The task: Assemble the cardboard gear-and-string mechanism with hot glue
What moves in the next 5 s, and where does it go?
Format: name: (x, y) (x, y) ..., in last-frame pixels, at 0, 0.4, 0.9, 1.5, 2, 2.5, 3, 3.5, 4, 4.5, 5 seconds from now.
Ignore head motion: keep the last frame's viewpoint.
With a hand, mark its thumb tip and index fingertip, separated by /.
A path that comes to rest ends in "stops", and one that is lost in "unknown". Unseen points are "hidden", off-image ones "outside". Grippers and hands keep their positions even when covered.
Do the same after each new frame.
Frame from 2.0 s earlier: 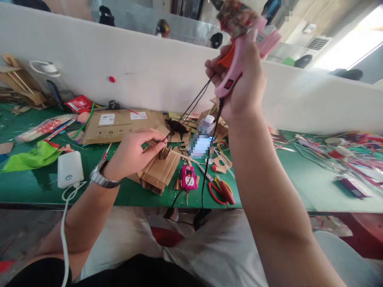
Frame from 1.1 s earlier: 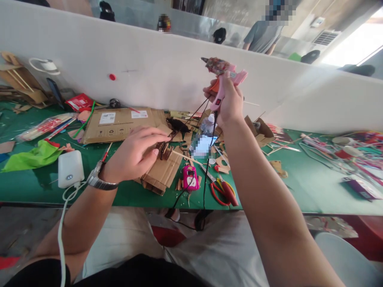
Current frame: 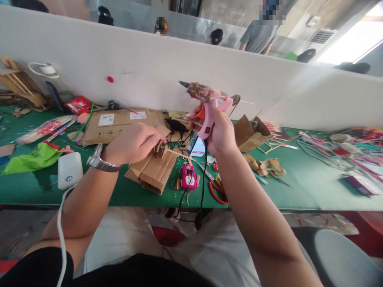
pink hot glue gun: (207, 102) (209, 109) (212, 120) (221, 149) (218, 157) (243, 161) (262, 156) (266, 154) (269, 157) (261, 163) (257, 163)
cardboard tower mechanism with wheel, skewer and string: (156, 166) (156, 166) (156, 166) (156, 163) (155, 163) (150, 156) (119, 148) (92, 128) (103, 131) (105, 156) (117, 156)
left hand: (160, 134)/(165, 145) (164, 128)/(160, 143) (121, 136)/(132, 133) (153, 198)/(151, 184) (156, 183)/(155, 182) (149, 167)/(151, 167) (125, 158)/(131, 163) (96, 134)/(106, 139) (109, 141)/(114, 146) (110, 167)/(111, 170) (124, 171)/(125, 172)
right hand: (215, 92)/(197, 109) (218, 101)/(198, 117) (220, 116)/(203, 126) (225, 146)/(209, 150) (217, 156)/(204, 158) (248, 159)/(228, 158) (269, 156)/(246, 153) (275, 154)/(250, 153) (275, 156)/(251, 156) (267, 162)/(246, 161) (264, 161)/(246, 161)

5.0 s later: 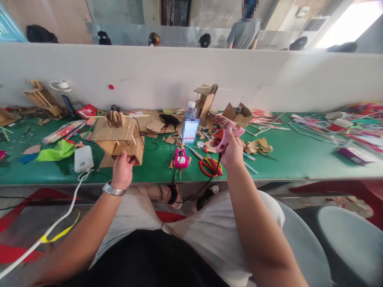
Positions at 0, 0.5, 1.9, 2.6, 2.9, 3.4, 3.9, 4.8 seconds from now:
pink hot glue gun: (227, 129) (223, 131) (227, 150) (245, 149) (237, 151) (225, 150) stops
cardboard tower mechanism with wheel, skewer and string: (119, 136) (128, 141) (135, 140) stops
left hand: (125, 148)/(126, 152) (133, 149)/(134, 151) (163, 169)/(164, 166) (167, 168)/(173, 158) stops
right hand: (229, 125)/(220, 130) (223, 129)/(216, 134) (218, 148)/(218, 152) (234, 144)/(236, 146) (226, 149)/(229, 152) (215, 151)/(217, 152) (214, 150)/(215, 154) (215, 151)/(219, 156)

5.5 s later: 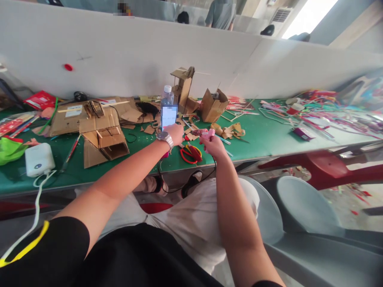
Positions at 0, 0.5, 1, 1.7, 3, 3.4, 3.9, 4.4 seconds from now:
pink hot glue gun: (206, 135) (207, 135) (208, 135) (208, 134) (217, 135) (213, 136) (209, 136) (209, 140)
small pointed cardboard scrap: hidden hidden hidden (185, 130) hidden hidden (147, 160) (147, 157)
left hand: (184, 140)/(180, 136) (189, 136)/(186, 132) (186, 134)/(185, 134) (189, 131)/(184, 132) unknown
right hand: (198, 138)/(201, 143) (200, 138)/(201, 143) (200, 138)/(201, 144) (199, 137)/(201, 141) (209, 138)/(210, 139) (206, 141)/(208, 140) (202, 139)/(203, 137) (204, 138)/(207, 138)

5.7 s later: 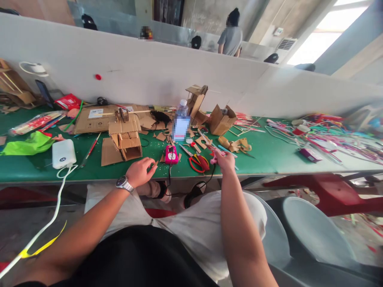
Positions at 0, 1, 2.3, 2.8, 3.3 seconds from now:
left hand: (155, 166)/(155, 165) (152, 186)/(146, 196) (150, 165)/(146, 169) (151, 165)/(149, 167) (149, 166)/(144, 172)
right hand: (213, 150)/(219, 152) (196, 150)/(198, 146) (163, 208)/(162, 214) unknown

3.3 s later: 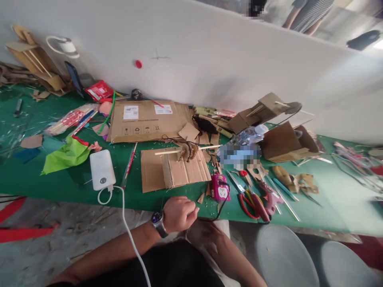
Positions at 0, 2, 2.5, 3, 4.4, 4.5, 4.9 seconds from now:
small square cardboard piece: hidden hidden (196, 151) hidden (185, 194) stops
left hand: (196, 208)/(190, 216) (192, 198)/(188, 203) (194, 191)/(184, 180) (195, 187)/(189, 179) (182, 189)/(185, 184) stops
right hand: (207, 244)/(199, 235) (189, 148)/(190, 141) (187, 144)/(190, 138) (189, 142)/(192, 138) (186, 204)/(184, 196) (186, 203)/(184, 195) (185, 198)/(183, 190)

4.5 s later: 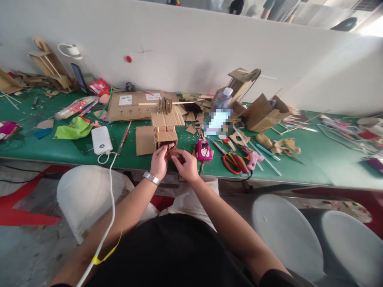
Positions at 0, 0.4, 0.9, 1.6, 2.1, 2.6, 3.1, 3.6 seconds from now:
left hand: (167, 145)/(172, 145) (168, 146)/(171, 146) (171, 146)/(171, 146) (171, 148)/(170, 146) (168, 145)/(168, 148) (167, 144)/(167, 147) (168, 149)/(166, 155) (171, 148)/(168, 155)
right hand: (172, 156)/(171, 152) (171, 151)/(170, 149) (171, 149)/(170, 150) (176, 146)/(176, 150) (173, 149)/(175, 152) (173, 151)/(173, 153) (173, 149)/(172, 151) (175, 148)/(174, 155)

